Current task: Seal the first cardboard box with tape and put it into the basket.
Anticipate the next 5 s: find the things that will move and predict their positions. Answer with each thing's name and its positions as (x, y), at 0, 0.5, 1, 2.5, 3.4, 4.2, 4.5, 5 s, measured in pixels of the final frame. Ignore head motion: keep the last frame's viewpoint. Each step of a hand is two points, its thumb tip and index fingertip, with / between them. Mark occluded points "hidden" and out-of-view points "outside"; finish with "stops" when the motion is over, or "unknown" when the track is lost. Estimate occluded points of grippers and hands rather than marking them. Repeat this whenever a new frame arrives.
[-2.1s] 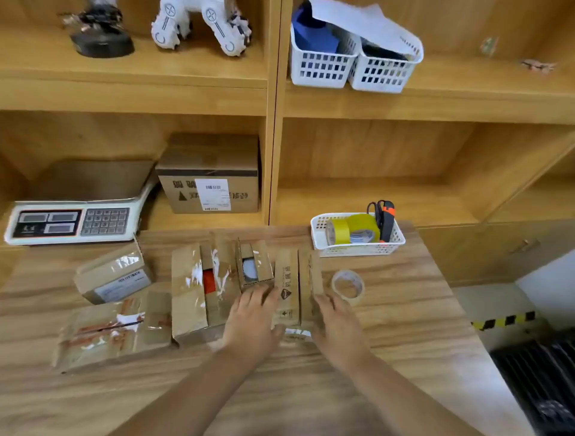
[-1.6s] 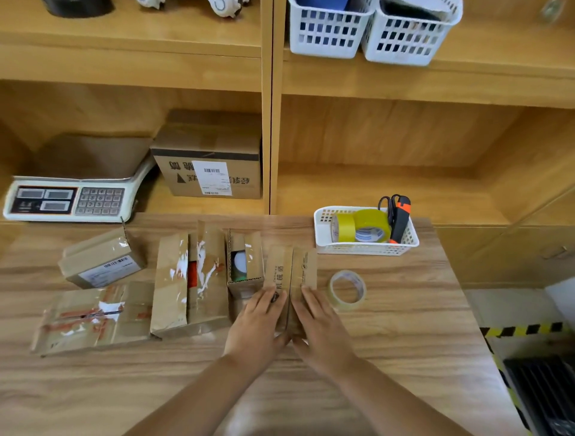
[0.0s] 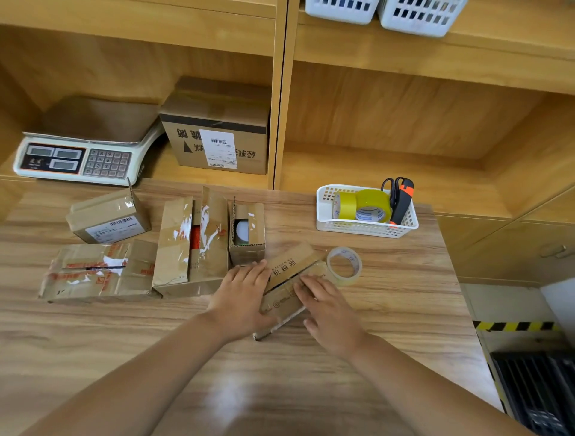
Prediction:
small brown cardboard box with black print and white label: (286, 288) (292, 289) (289, 279) (294, 278) (298, 289) (289, 300) stops
left hand: (283, 312)/(270, 260) (287, 313)/(279, 255) (270, 281)/(284, 281) (280, 283)/(281, 259) (282, 316)/(273, 265) (276, 351)/(298, 310) (272, 343)/(283, 298) (269, 342)/(280, 298)
right hand: (306, 328)/(299, 286) (333, 312)/(337, 278) (326, 287)/(309, 285) (311, 264)/(293, 268) (328, 274)/(301, 284) (334, 299)/(322, 305) (331, 292)/(325, 288) (298, 319)/(309, 291)

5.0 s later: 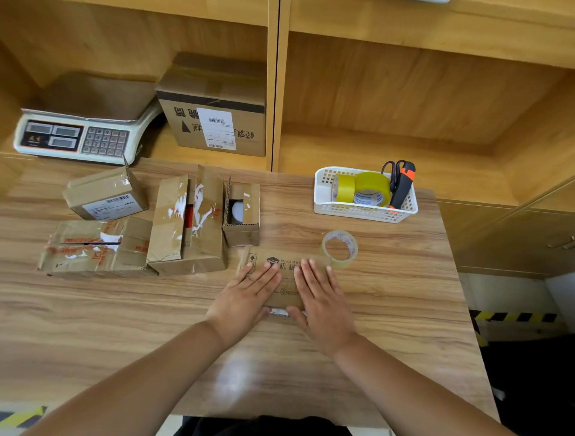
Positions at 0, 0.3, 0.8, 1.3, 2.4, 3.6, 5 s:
pale yellowish roll of clear tape: (340, 248) (340, 248) (340, 248) (340, 243) (308, 244) (325, 258) (324, 273)
left hand: (260, 320)/(272, 278) (267, 307)/(270, 277) (276, 295)/(275, 271) (282, 267)/(268, 252) (298, 235)/(293, 198) (299, 228)/(305, 235) (258, 246)/(262, 249)
right hand: (288, 298)/(301, 272) (285, 300)/(300, 273) (341, 254)/(341, 244) (334, 259)/(331, 257) (323, 270)/(320, 256) (336, 267)/(340, 278) (330, 264)/(343, 273)

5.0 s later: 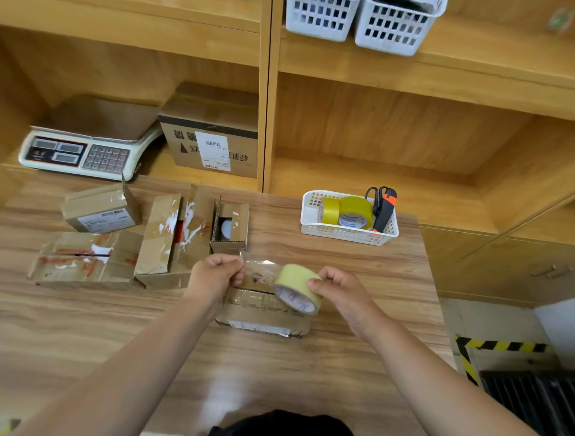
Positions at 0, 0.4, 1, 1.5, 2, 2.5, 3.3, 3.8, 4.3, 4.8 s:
small brown cardboard box with black print and white label: (266, 303) (266, 303) (266, 303) (266, 303) (266, 303) (266, 303) (256, 302) (254, 302) (260, 303) (263, 307)
pale yellowish roll of clear tape: (298, 289) (286, 289) (302, 292) (313, 291) (282, 283) (273, 278) (271, 276) (272, 276) (278, 283) (285, 291)
left hand: (240, 262)/(244, 265) (232, 267)/(234, 273) (246, 273)/(246, 282) (232, 275)/(234, 282) (209, 279)/(212, 284) (208, 280)/(208, 285) (219, 285)/(220, 293) (217, 287)/(224, 276) (243, 260)/(245, 246) (256, 262)/(253, 251)
right hand: (306, 282)/(317, 290) (292, 287)/(301, 296) (302, 285)/(312, 293) (302, 282)/(318, 286) (268, 271)/(288, 276) (263, 271)/(278, 277) (261, 271)/(275, 277) (264, 272)/(277, 279) (271, 265)/(280, 279) (273, 272)/(297, 289)

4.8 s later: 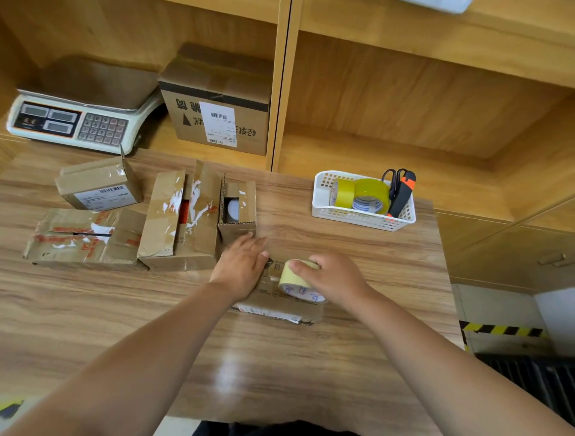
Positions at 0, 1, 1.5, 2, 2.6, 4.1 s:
small brown cardboard box with black print and white label: (274, 293) (284, 293) (284, 294) (286, 293) (272, 288) (257, 297)
pale yellowish roll of clear tape: (302, 280) (352, 296) (351, 299) (338, 303) (338, 304) (266, 255)
left hand: (268, 248)/(264, 235) (274, 253)/(268, 234) (276, 258)/(269, 233) (278, 261)/(267, 237) (323, 329)/(334, 265) (261, 305)/(253, 222)
right hand: (289, 260)/(315, 278) (334, 277)/(367, 292) (336, 283)/(359, 296) (329, 288)/(345, 299) (329, 290)/(340, 298) (283, 277)/(283, 252)

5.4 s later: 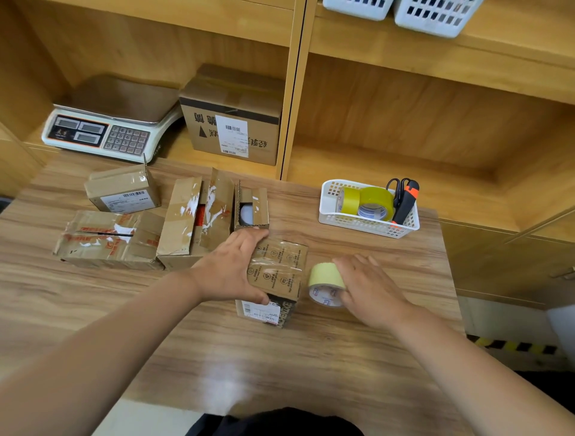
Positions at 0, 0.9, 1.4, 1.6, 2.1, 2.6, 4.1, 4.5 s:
small brown cardboard box with black print and white label: (272, 280) (270, 291) (308, 297) (295, 300) (278, 307) (284, 301) (299, 300) (301, 300)
pale yellowish roll of clear tape: (327, 284) (321, 283) (325, 268) (290, 271) (262, 279) (303, 288) (358, 297) (370, 303)
left hand: (274, 301)/(269, 225) (299, 311)/(326, 238) (304, 314)/(301, 234) (271, 312)/(270, 234) (246, 322)/(249, 253) (261, 324)/(257, 246) (288, 326)/(284, 248) (288, 325)/(285, 249)
right hand: (336, 286)/(330, 262) (328, 292)/(326, 262) (329, 280)/(337, 265) (298, 286)/(300, 267) (271, 289)/(280, 274) (311, 295)/(314, 281) (366, 303)/(361, 281) (397, 326)/(389, 305)

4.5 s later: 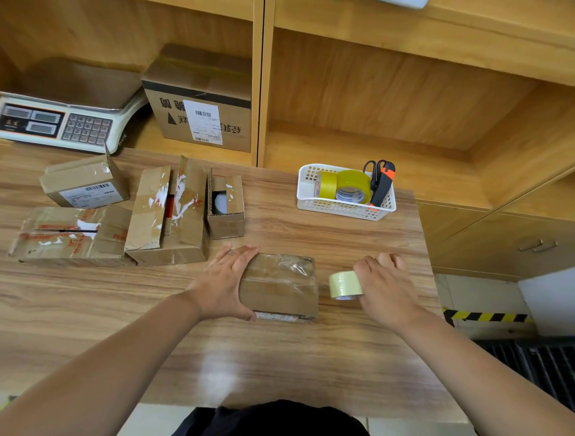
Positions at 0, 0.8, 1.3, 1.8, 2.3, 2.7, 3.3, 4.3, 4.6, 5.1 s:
small brown cardboard box with black print and white label: (277, 287) (276, 285) (277, 285) (265, 278) (304, 265) (264, 278) (253, 262) (258, 260) stops
pale yellowish roll of clear tape: (347, 286) (339, 291) (327, 294) (332, 294) (340, 252) (280, 240) (296, 236) (320, 251) (318, 256) (315, 259)
left hand: (265, 313)/(259, 236) (264, 313)/(259, 238) (281, 313)/(278, 253) (318, 316)/(333, 255) (304, 288)/(309, 209) (278, 280)/(265, 199) (260, 283)/(247, 204) (261, 283)/(252, 210) stops
right hand: (374, 306)/(365, 286) (374, 297)/(355, 287) (343, 294)/(332, 279) (347, 299)/(340, 281) (342, 262)/(350, 243) (277, 249)/(276, 214) (302, 240)/(291, 212) (328, 249)/(321, 231) (320, 253)/(319, 235) (331, 268)/(324, 251)

